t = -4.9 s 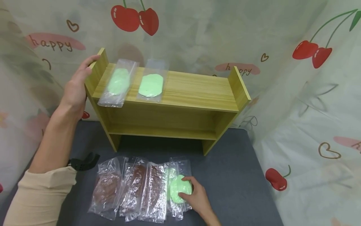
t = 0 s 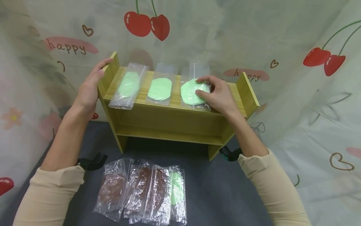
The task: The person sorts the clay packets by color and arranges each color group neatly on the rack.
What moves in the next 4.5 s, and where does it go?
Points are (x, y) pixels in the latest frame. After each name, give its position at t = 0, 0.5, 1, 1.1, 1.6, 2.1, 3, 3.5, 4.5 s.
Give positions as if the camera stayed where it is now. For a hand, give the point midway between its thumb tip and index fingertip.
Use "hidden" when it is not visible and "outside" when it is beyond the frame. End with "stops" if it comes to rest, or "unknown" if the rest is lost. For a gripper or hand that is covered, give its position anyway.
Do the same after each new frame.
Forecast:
right hand: (196, 88) (196, 91) (201, 88) (203, 89) (209, 104) (203, 128) (196, 159) (193, 167) (185, 179)

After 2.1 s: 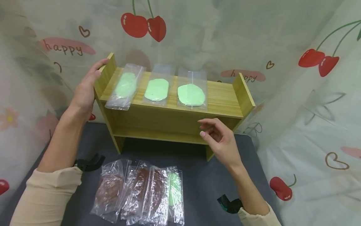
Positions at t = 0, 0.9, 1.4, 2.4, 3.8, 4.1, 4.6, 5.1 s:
oblong green clay packet: (175, 190) (175, 190) (175, 190) (175, 190) (176, 190) (176, 189) (181, 185) (188, 176)
right hand: (200, 128) (193, 159) (190, 168) (183, 180) (174, 185) (175, 184) (182, 178) (188, 169)

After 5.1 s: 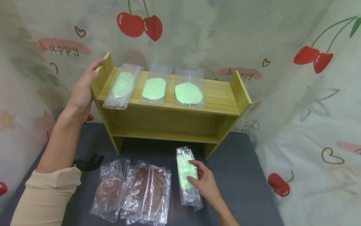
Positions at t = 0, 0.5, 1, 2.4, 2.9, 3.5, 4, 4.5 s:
oblong green clay packet: (187, 173) (192, 168) (203, 163) (224, 103) (221, 91) (213, 95) stops
right hand: (187, 168) (192, 164) (203, 159) (224, 100) (222, 87) (213, 90) (212, 92) (219, 87)

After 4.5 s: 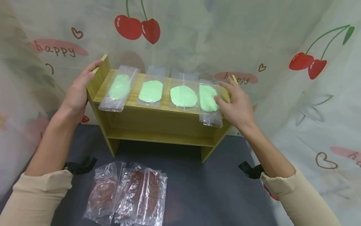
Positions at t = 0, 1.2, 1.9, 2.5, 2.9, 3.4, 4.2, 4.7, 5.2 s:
left hand: (101, 67) (85, 95) (98, 125) (119, 152) (113, 163) (100, 171) (101, 184) (106, 186) (107, 185)
right hand: (216, 90) (236, 91) stops

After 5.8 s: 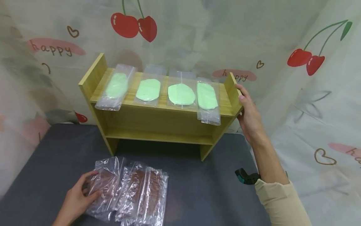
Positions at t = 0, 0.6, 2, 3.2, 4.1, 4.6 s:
round brown clay packet: (104, 187) (111, 177) (129, 138) (129, 130) (131, 126) (131, 127)
left hand: (105, 179) (106, 168) (123, 132) (124, 128) (125, 129) (117, 136)

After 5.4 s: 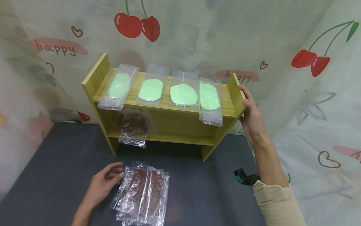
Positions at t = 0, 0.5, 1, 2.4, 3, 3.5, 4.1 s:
oblong brown clay packet: (133, 190) (133, 190) (134, 189) (136, 183) (142, 179) (142, 176) (130, 159)
left hand: (126, 166) (132, 176) (139, 180) (135, 175) (139, 179) (137, 177) (124, 161)

